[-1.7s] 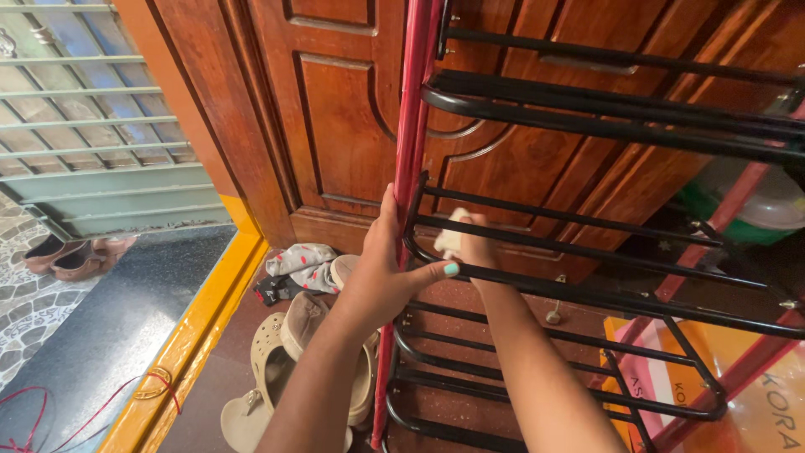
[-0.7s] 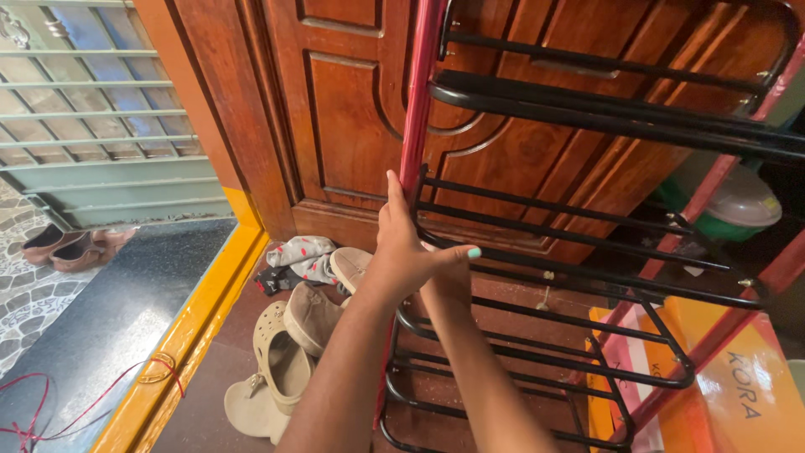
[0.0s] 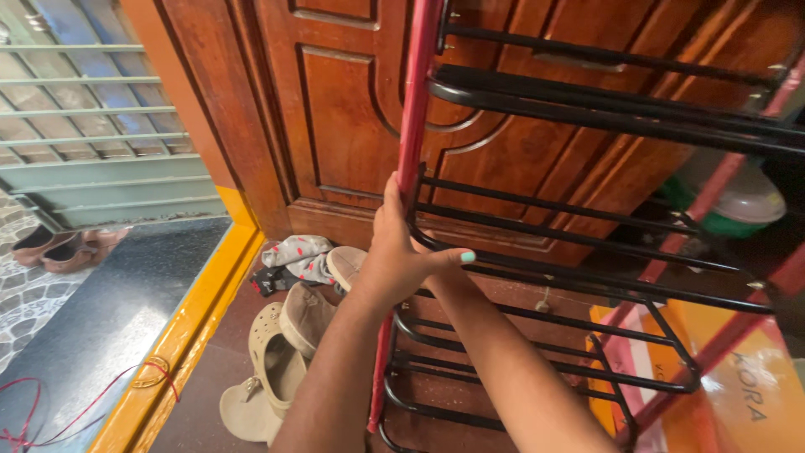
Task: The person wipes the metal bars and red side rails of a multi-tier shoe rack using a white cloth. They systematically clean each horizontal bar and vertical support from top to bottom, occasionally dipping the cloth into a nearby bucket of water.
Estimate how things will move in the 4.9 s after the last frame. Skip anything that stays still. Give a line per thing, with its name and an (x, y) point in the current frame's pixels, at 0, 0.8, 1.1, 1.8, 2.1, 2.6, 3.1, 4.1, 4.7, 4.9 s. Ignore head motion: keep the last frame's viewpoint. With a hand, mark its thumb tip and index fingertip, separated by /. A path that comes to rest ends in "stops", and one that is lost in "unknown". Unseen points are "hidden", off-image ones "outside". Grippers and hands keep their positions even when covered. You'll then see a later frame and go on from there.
white cloth: hidden (413, 305) (482, 336) (623, 360) (412, 309) (414, 317) (393, 307) (498, 347) (656, 378) (679, 375)
left hand: (466, 258)/(394, 171) (469, 254)/(393, 168) (468, 254)/(391, 169) (466, 255)/(407, 167) (464, 253)/(403, 166) (466, 253)/(398, 165) (463, 255)/(379, 162) (478, 262)/(454, 232) (474, 258)/(444, 233) (473, 257)/(445, 232)
right hand: (390, 244)/(395, 204) (423, 329)/(419, 336) (491, 359)/(482, 355) (633, 359)/(641, 336) (415, 317)/(421, 295) (398, 333)/(397, 318) (398, 316)/(403, 298) (501, 345)/(508, 339) (671, 381)/(662, 370) (680, 398)/(683, 366)

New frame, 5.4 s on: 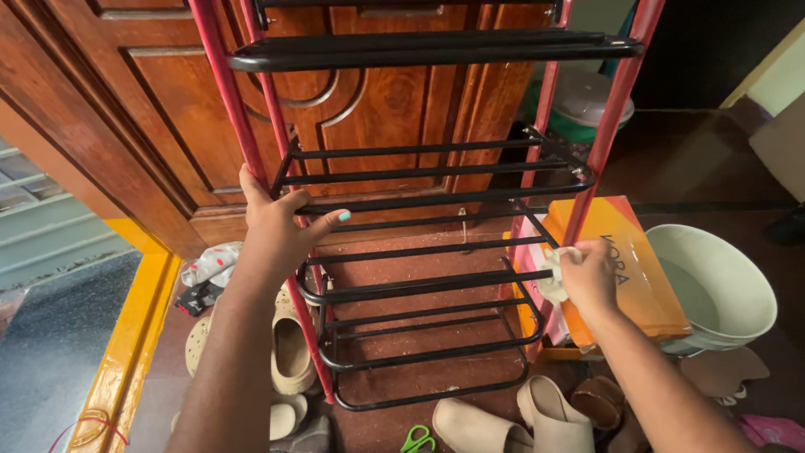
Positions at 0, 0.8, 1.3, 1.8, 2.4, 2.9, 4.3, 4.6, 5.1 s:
white cloth: (556, 276) (522, 273) (403, 293) (576, 257) (550, 230) (515, 201) (503, 263) (506, 262) (520, 269)
right hand: (561, 254)/(577, 250) (542, 271)/(527, 273) (408, 296)/(397, 293) (558, 272)/(557, 254) (516, 231)/(518, 221) (515, 200)/(518, 195) (512, 270)/(514, 242) (520, 255)/(510, 237) (531, 268)/(520, 247)

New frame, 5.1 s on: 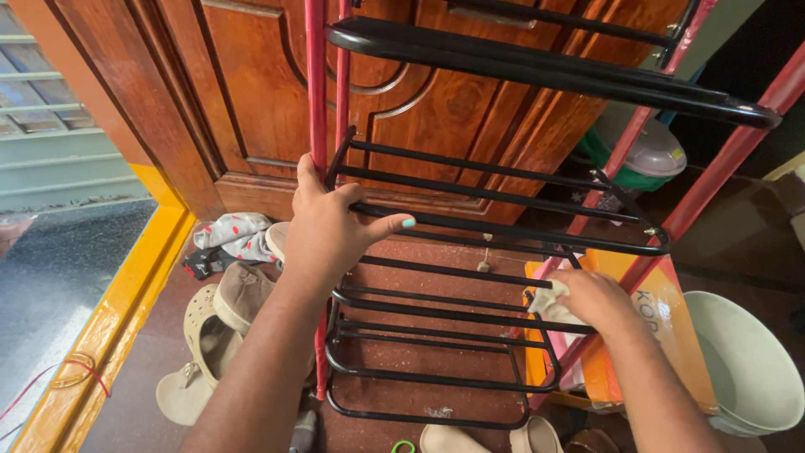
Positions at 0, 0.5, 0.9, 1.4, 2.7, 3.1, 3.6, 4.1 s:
white cloth: (550, 302) (534, 300) (386, 298) (359, 280) (566, 252) (547, 228) (543, 265) hidden
right hand: (563, 303)/(554, 279) (541, 291)/(546, 285) (375, 249)/(376, 234) (337, 230)/(342, 201) (557, 245)/(573, 238) (552, 255)/(549, 234) (546, 240)/(547, 236) (397, 225)/(403, 216)

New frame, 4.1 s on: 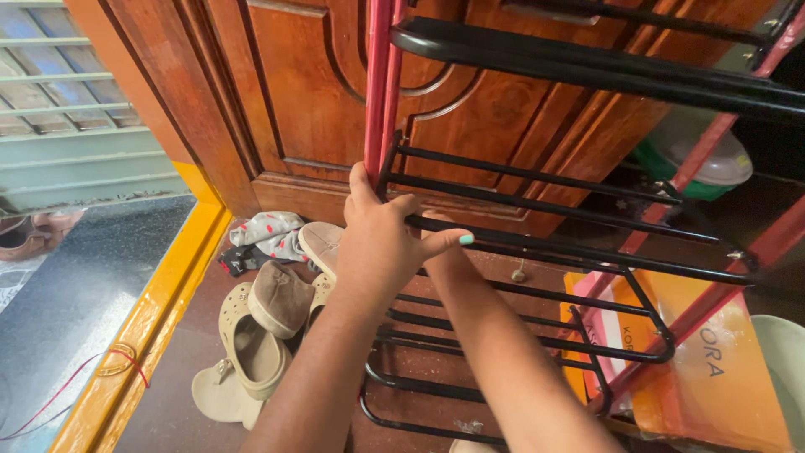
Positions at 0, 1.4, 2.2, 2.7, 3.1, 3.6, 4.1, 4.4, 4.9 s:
white cloth: hidden (599, 284) (556, 318) (671, 339) (629, 297) (616, 263) (640, 292) (640, 351) (611, 342)
right hand: (435, 235)/(441, 225) (619, 264)/(624, 259) (542, 352)/(544, 332) (656, 353)/(673, 338) (652, 307)/(651, 297) (612, 253)/(616, 251) (630, 315)/(629, 315) (671, 359)/(656, 352) (660, 354)/(635, 332)

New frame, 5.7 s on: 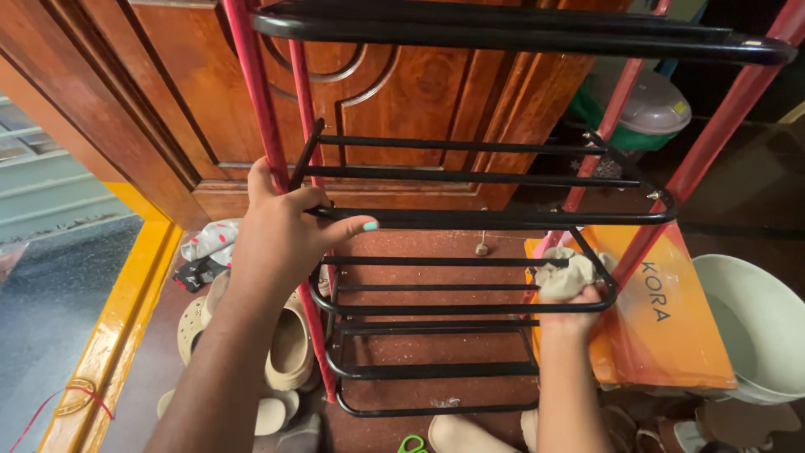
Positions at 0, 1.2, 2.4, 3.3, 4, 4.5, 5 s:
white cloth: (566, 276) (597, 353) (609, 280) (316, 239) (310, 281) (322, 205) (332, 245)
left hand: (366, 228)/(320, 203) (366, 226)/(321, 199) (363, 226)/(316, 197) (323, 218)/(309, 197) (322, 218)/(304, 204) (328, 222)/(306, 203) (331, 224)/(309, 201)
right hand: (588, 271)/(584, 257) (630, 337)/(632, 319) (627, 291)/(622, 282) (352, 228)/(340, 216) (294, 279)/(311, 264) (325, 185)/(323, 186) (298, 198)/(292, 202)

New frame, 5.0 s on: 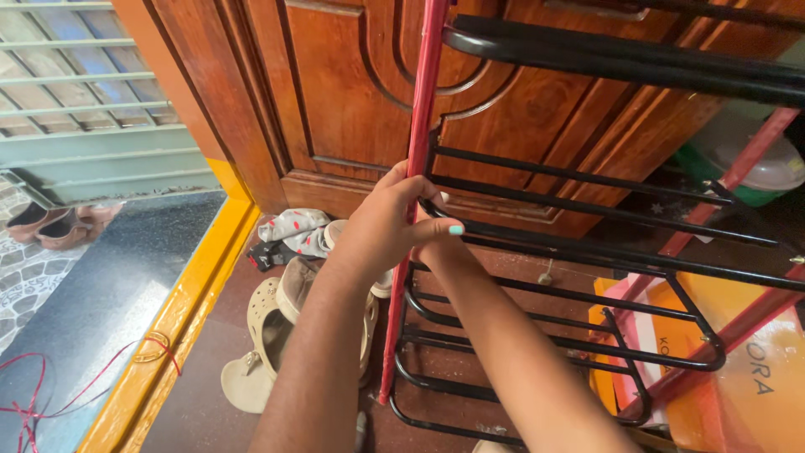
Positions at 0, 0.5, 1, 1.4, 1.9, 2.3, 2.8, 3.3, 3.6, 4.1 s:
white cloth: (426, 247) (431, 290) (396, 154) (395, 154) (449, 204) (405, 156) (431, 232) (615, 413) (642, 409) (626, 403)
left hand: (454, 229)/(434, 204) (452, 226)/(436, 201) (450, 231)/(433, 203) (449, 229)/(431, 204) (452, 231)/(435, 209) (453, 230)/(433, 206) (455, 234)/(435, 209) (473, 225)/(465, 182) (505, 240)/(515, 207) (509, 236)/(510, 217)
right hand: (397, 196)/(388, 199) (446, 294)/(443, 294) (428, 156)/(414, 148) (419, 152)/(399, 149) (452, 187)/(455, 189) (424, 163)/(414, 159) (440, 217)/(431, 218) (633, 376)/(617, 357) (632, 390)/(634, 365) (631, 410)/(647, 404)

